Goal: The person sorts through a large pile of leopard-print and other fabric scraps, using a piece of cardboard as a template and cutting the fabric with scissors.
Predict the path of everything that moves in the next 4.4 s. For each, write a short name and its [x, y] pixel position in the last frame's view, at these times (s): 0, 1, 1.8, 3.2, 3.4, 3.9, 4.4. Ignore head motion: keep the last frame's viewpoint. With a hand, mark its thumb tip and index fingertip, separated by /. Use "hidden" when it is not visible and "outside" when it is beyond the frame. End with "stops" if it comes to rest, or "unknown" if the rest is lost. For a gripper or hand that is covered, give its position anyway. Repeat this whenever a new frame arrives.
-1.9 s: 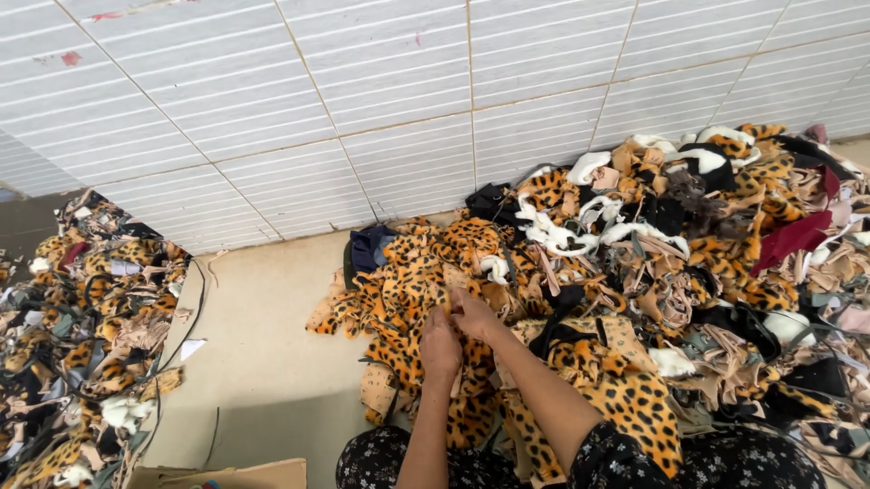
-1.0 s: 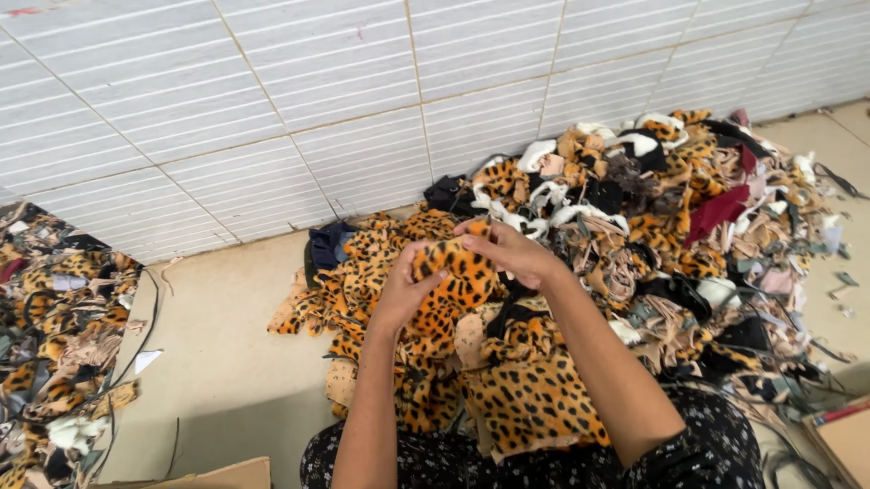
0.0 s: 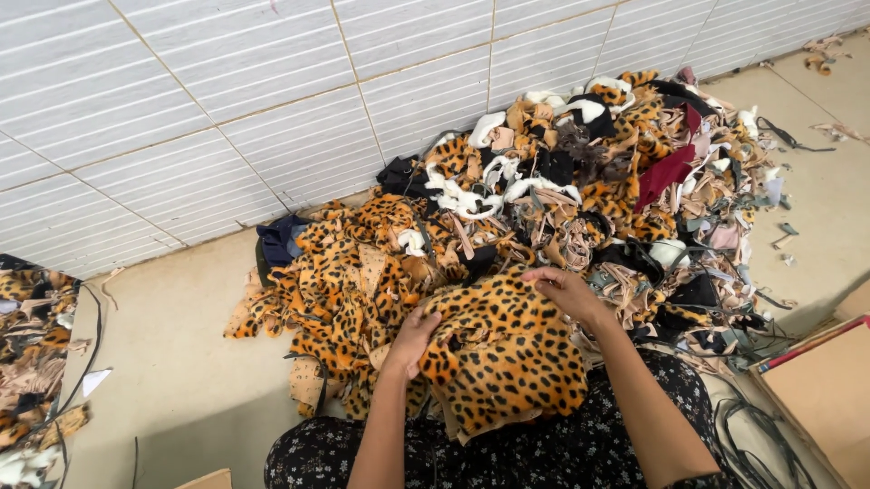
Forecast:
long leopard-print fabric piece: [487, 307] [488, 316] [428, 265] [407, 262] stops
tan-backed leopard-print scrap: [371, 269] [371, 269] [369, 271] [459, 310] [491, 319] [499, 324] [502, 325]
left hand: [443, 310]/[424, 308] [447, 340]/[445, 329] [365, 293]/[367, 282] [439, 305]/[439, 286] [453, 334]/[460, 337] [452, 347]/[465, 342] [512, 378]/[503, 327]
right hand: [535, 285]/[521, 276] [469, 365]/[468, 358] [444, 245]/[436, 225] [490, 300]/[483, 295] [529, 321]/[523, 325] [523, 311]/[514, 302] [517, 315]/[532, 312]

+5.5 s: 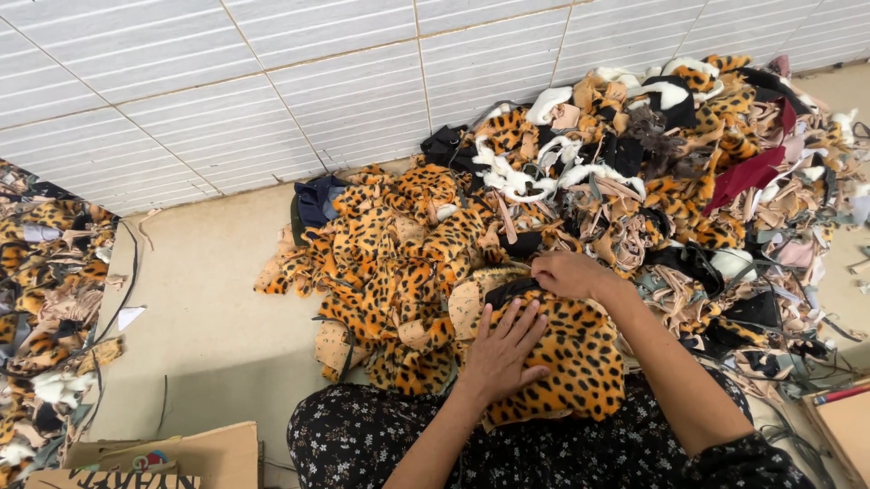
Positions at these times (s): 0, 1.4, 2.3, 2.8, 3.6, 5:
leopard-print fabric strip: hidden [422, 344] [551, 293] [542, 293] stops
wide leopard-print fabric piece: hidden hidden hidden hidden [401, 360] [459, 287]
left hand: [554, 370]/[548, 317] [418, 352]/[418, 327] [490, 289]/[481, 284] [549, 307]/[527, 278] [475, 311]/[461, 296] [450, 310]/[445, 307]
right hand: [536, 274]/[534, 284] [417, 319]/[426, 320] [574, 274]/[573, 266] [535, 300]/[534, 270] [525, 294]/[526, 267] [462, 256]/[455, 255]

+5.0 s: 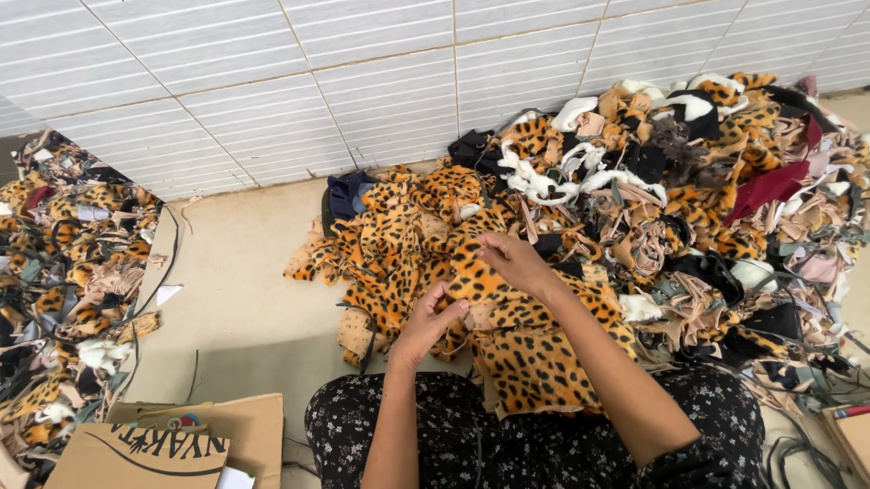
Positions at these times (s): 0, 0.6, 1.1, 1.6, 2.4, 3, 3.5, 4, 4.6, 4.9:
wide leopard-print fabric piece: [478, 278] [499, 314] [498, 313] [507, 306] [531, 289] stops
small leopard-print scrap: hidden hidden hidden hidden [460, 319] [432, 292] [508, 279] [606, 267] [595, 266] [607, 253]
left hand: [470, 300]/[465, 297] [507, 336]/[503, 330] [499, 340]/[503, 336] [504, 343]/[505, 350] [480, 289]/[469, 294] [420, 283]/[427, 296] [488, 261]/[476, 272] [604, 259]/[601, 234] [585, 253]/[589, 243] [609, 246]/[612, 230]
right hand: [482, 250]/[475, 250] [485, 279]/[485, 280] [498, 288]/[501, 287] [531, 321]/[517, 328] [455, 347]/[464, 362] [437, 292]/[431, 281] [538, 292]/[527, 294] [633, 274]/[614, 290] [618, 272]/[611, 282] [617, 271]/[606, 284]

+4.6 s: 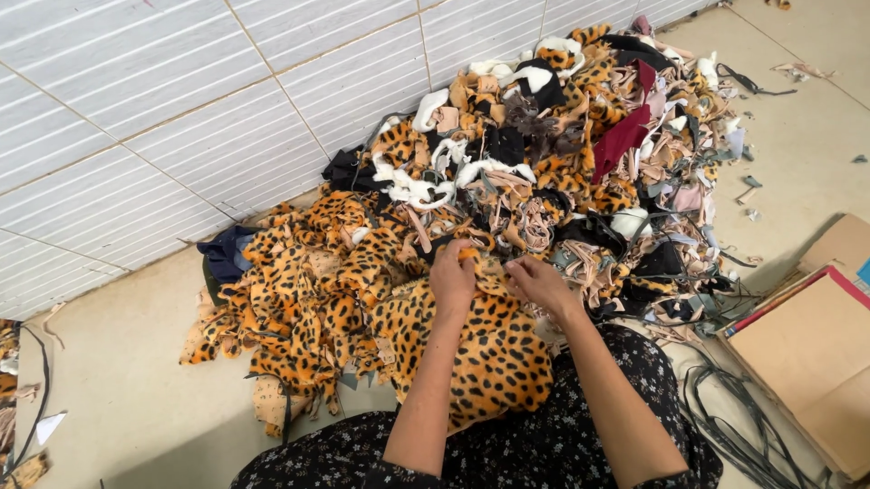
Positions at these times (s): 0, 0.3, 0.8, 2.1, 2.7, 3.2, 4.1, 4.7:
small leopard-print scrap: [483, 266] [487, 253] [482, 270] [477, 280] [471, 280] [471, 280] hidden hidden
left hand: [468, 258]/[471, 245] [483, 249]/[484, 230] [454, 259]/[457, 250] [442, 265]/[447, 260] [433, 286]/[426, 269] [441, 324]/[431, 293] [638, 332]/[638, 300] [773, 357]/[746, 329]
right hand: [507, 265]/[506, 275] [506, 264]/[501, 279] [500, 278]/[505, 275] [496, 291]/[511, 283] [493, 257]/[490, 244] [444, 322]/[443, 288] [657, 311]/[655, 293] [845, 407]/outside

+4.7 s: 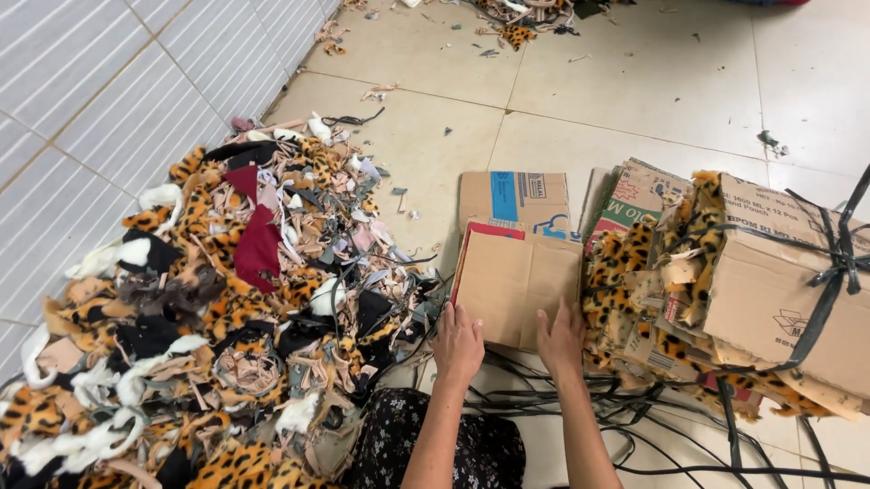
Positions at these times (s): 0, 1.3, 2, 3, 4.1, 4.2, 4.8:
plain brown cardboard sheet: [518, 291] outside outside outside stops
left hand: [479, 320]/[459, 307] outside outside outside outside outside outside
right hand: [542, 311]/[564, 299] outside/[271, 460] outside/[237, 476] outside outside outside outside

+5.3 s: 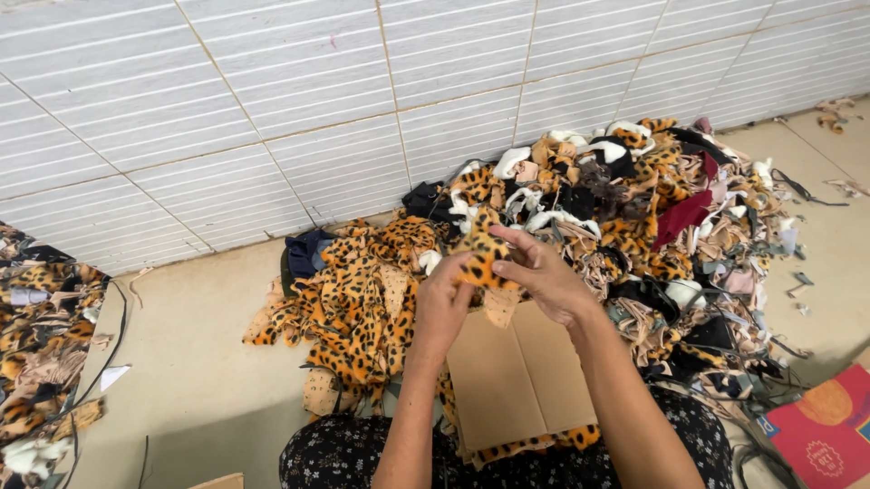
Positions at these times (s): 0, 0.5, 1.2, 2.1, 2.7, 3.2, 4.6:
long leopard-print fabric piece: [488, 262] [501, 308] [495, 348] [496, 333] [482, 337] [490, 337] [620, 346]
left hand: [472, 276]/[478, 251] [474, 300]/[489, 328] [514, 311]/[500, 312] [455, 316]/[483, 301] [461, 347]/[434, 321] [460, 338]/[457, 328] [611, 327]/[613, 326]
right hand: [492, 272]/[492, 233] [500, 319]/[503, 284] [500, 330]/[496, 293] [540, 296]/[519, 299] [534, 324]/[534, 307] [634, 360]/[623, 357] [599, 359]/[619, 349]

